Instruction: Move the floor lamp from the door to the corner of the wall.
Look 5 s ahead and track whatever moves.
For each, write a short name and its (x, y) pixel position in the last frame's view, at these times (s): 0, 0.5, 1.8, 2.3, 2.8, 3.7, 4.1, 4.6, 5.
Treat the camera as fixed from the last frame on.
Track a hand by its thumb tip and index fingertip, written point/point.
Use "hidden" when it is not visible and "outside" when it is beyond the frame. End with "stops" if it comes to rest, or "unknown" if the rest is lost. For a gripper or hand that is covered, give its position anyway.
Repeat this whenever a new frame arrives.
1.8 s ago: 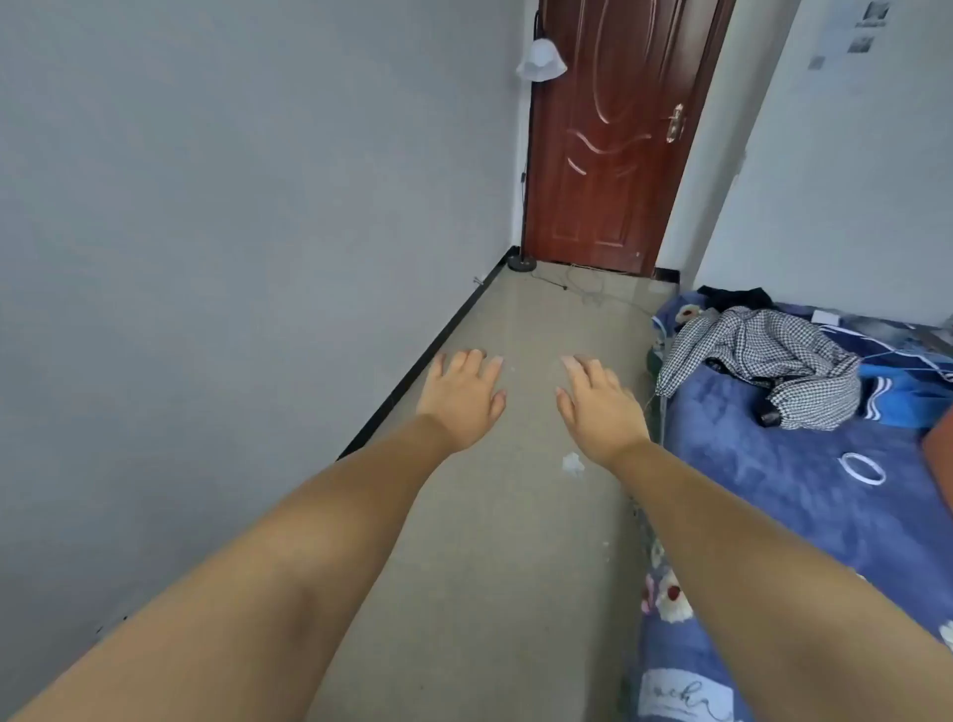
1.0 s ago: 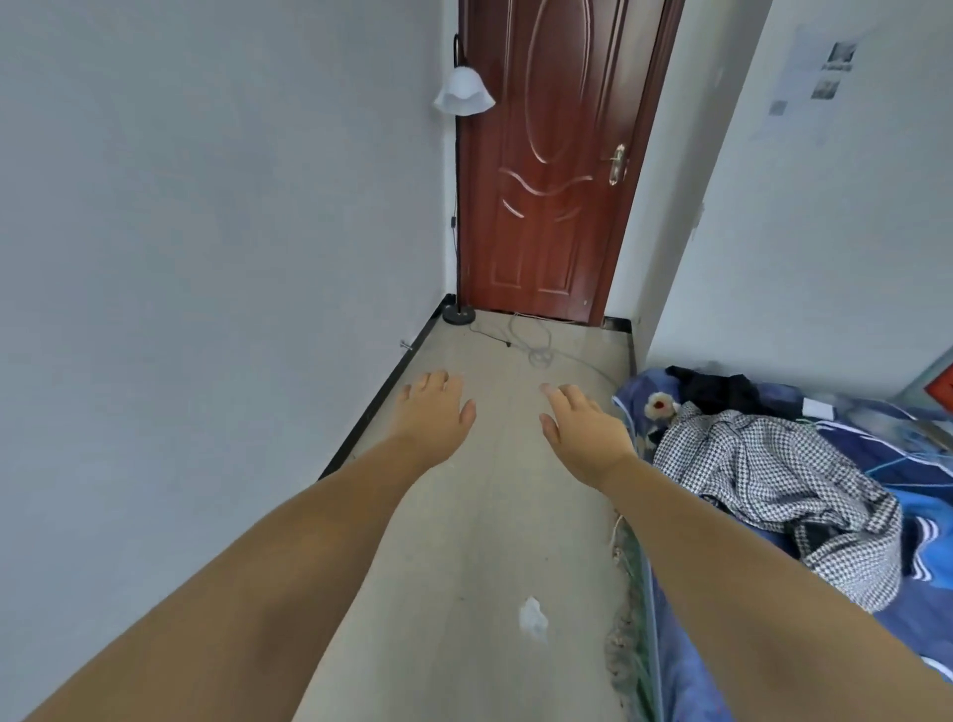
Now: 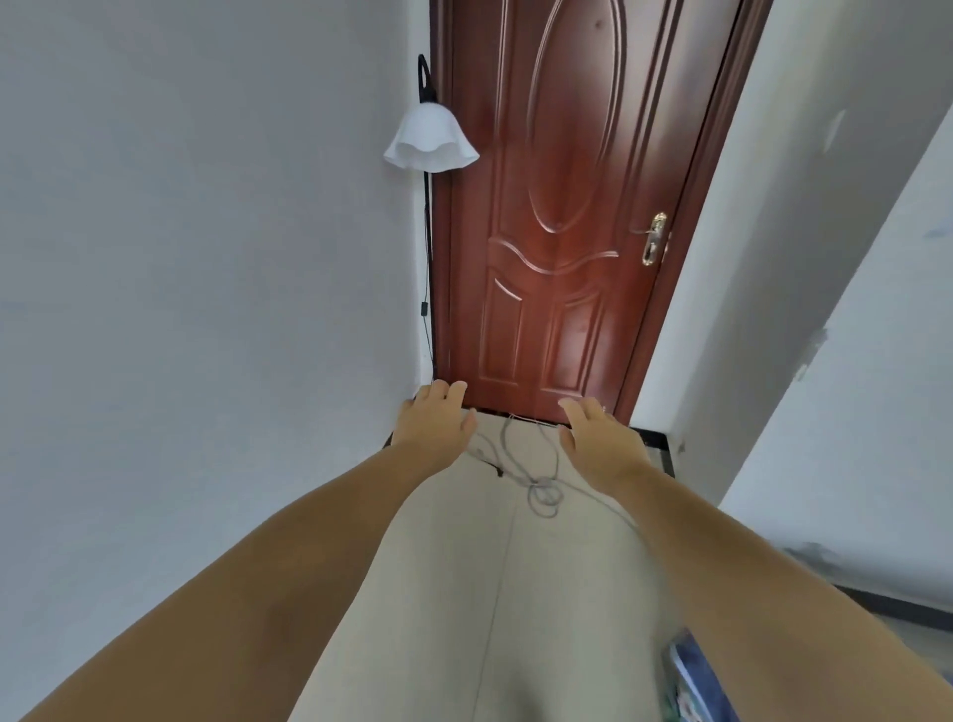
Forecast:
black floor lamp with white shade: (429, 268) (429, 268) (429, 268) (437, 298) (437, 300) (423, 245) (404, 226) (356, 311) (201, 570)
black power cord with switch and plug: (429, 350) (429, 350) (429, 350) (429, 350) (452, 362) (427, 300) (408, 297) (377, 407) (293, 643)
left hand: (466, 409)/(458, 388) (466, 291)/(455, 285) (440, 321)/(417, 325) (435, 313)/(432, 321) (434, 314)/(433, 318) (425, 269)/(428, 274) (401, 249)/(408, 252) (346, 346)/(368, 344) (199, 596)/(247, 580)
right hand: (564, 425)/(563, 402) (527, 306)/(525, 297) (457, 348)/(458, 345) (433, 383)/(437, 384) (453, 368)/(447, 370) (422, 304)/(430, 303) (403, 296)/(414, 293) (368, 410)/(385, 397) (281, 655)/(296, 620)

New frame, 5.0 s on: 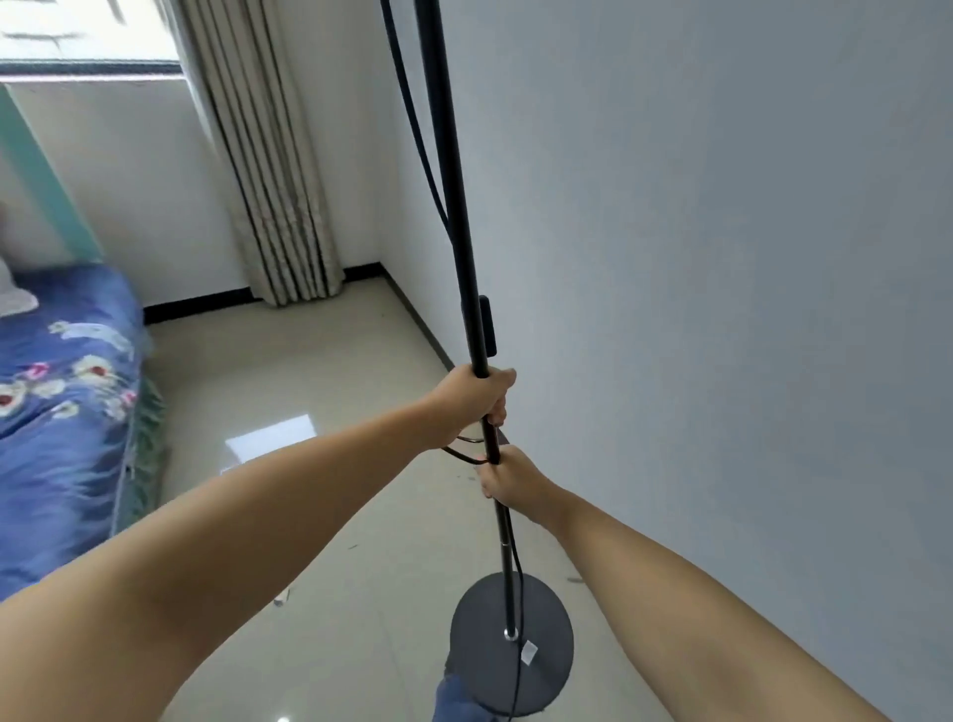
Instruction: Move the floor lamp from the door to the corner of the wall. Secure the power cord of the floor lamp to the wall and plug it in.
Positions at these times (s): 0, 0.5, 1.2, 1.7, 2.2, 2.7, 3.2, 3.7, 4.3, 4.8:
black floor lamp with white shade: (474, 327) (289, 187) (247, 97) (283, 89) (332, 131) (359, 178) (355, 188) stops
black power cord with switch and plug: (474, 460) (305, 263) (249, 148) (269, 111) (305, 124) (341, 193) (365, 229) (374, 225) (395, 216) (398, 218)
left hand: (513, 383)/(492, 395) (327, 226)/(316, 232) (272, 131)/(262, 133) (298, 119)/(288, 119) (341, 155)/(335, 157) (367, 191)/(363, 196) (359, 194)/(356, 191) (387, 215)/(384, 224) (401, 219)/(399, 225) (400, 215)/(397, 222)
right hand: (486, 468)/(493, 476) (331, 304)/(337, 301) (276, 190)/(275, 189) (295, 161)/(294, 163) (334, 187)/(329, 186) (361, 220)/(358, 220) (380, 234)/(376, 236) (382, 236)/(384, 231) (400, 216)/(401, 219) (402, 215)/(404, 218)

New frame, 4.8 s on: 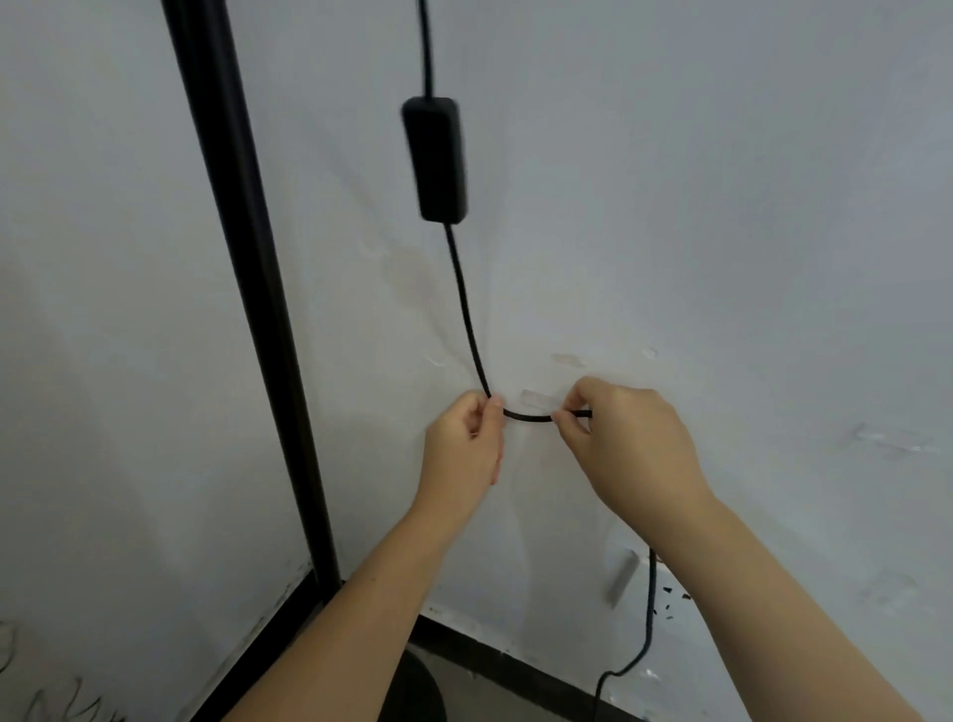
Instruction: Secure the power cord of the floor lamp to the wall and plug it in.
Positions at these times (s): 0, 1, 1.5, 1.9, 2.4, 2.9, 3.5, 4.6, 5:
black power cord with switch and plug: (529, 418) (579, 404) (579, 430) (718, 524) (813, 454) (837, 432) (860, 431) (837, 416) (836, 411)
left hand: (495, 395)/(490, 436) (529, 400)/(552, 417) (543, 397)/(561, 430) (696, 494)/(712, 520) (806, 439)/(850, 478) (835, 427)/(874, 453) (846, 451)/(886, 462) (903, 552)/(887, 597) (885, 556)/(868, 592)
right hand: (561, 397)/(568, 410) (620, 389)/(628, 407) (604, 447)/(610, 476) (769, 565)/(785, 619) outside outside (932, 546)/(876, 565) (893, 622)/(849, 629) (806, 628)/(759, 626)

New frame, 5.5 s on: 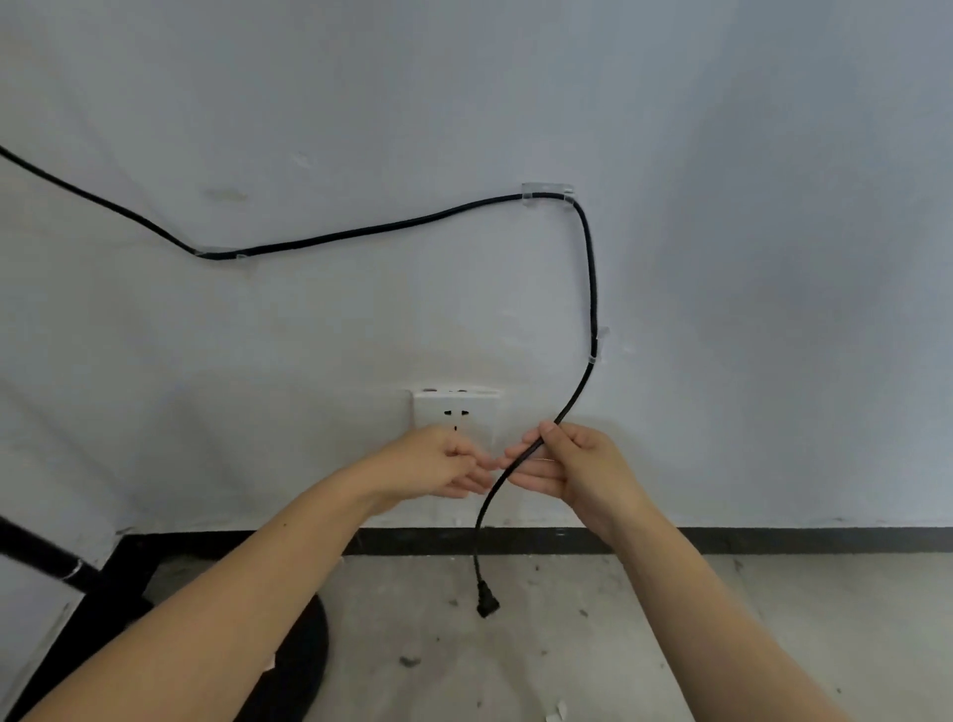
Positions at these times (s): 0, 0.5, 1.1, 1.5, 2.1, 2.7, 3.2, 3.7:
black power cord with switch and plug: (551, 195) (573, 181) (596, 161) (590, 156) (595, 159) (584, 155) stops
left hand: (482, 464)/(501, 472) (430, 511)/(434, 541) (461, 497)/(461, 524) (459, 495)/(467, 507) (455, 491)/(464, 501) (451, 485)/(458, 500) (440, 486)/(446, 503) (440, 488)/(444, 504)
right hand: (539, 421)/(518, 442) (505, 466)/(498, 474) (513, 476)/(509, 489) (524, 480)/(522, 492) (531, 495)/(532, 504) (533, 500)/(532, 508) (526, 490)/(524, 501) (523, 485)/(523, 499)

